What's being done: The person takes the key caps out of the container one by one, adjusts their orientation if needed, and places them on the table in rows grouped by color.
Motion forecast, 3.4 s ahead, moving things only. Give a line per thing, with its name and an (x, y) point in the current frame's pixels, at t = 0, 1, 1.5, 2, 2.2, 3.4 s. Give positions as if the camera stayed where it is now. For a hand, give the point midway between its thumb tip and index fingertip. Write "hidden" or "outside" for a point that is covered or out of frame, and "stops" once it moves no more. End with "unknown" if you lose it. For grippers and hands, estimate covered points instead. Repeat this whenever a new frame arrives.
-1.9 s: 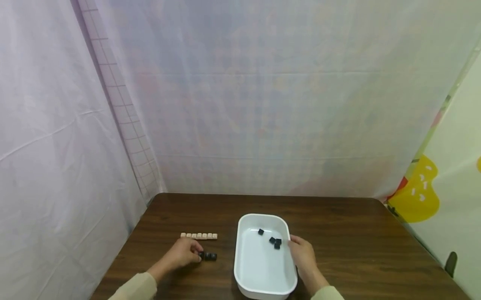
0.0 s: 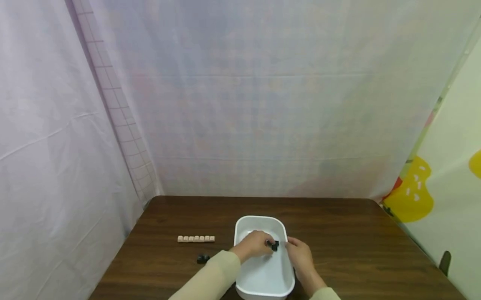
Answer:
black keycap: (274, 247) (270, 242) (270, 239) (262, 238) (259, 238) (193, 251)
left hand: (279, 246) (274, 242) (275, 239) (269, 237) (265, 236) (202, 252)

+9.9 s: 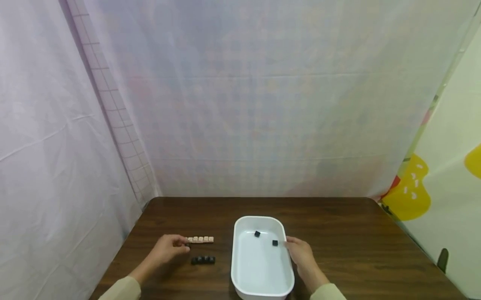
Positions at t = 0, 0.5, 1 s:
black keycap: (187, 244) (186, 259) (188, 260)
left hand: (198, 243) (196, 258) (198, 253)

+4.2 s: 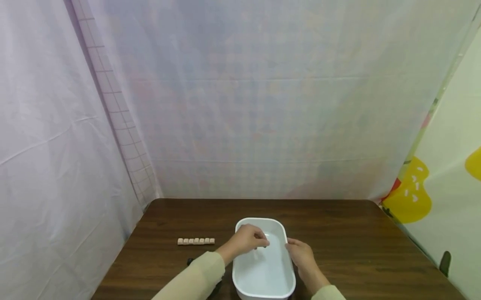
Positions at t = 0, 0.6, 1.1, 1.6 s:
black keycap: (267, 242) (257, 237) (254, 237) (247, 235)
left hand: (273, 241) (267, 237) (262, 236) (255, 233)

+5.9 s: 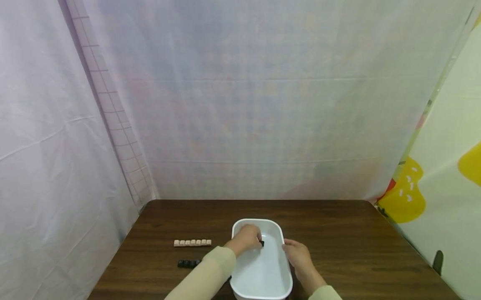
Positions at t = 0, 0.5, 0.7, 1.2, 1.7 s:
black keycap: (262, 243) (263, 246) (262, 244) (264, 238) (257, 233)

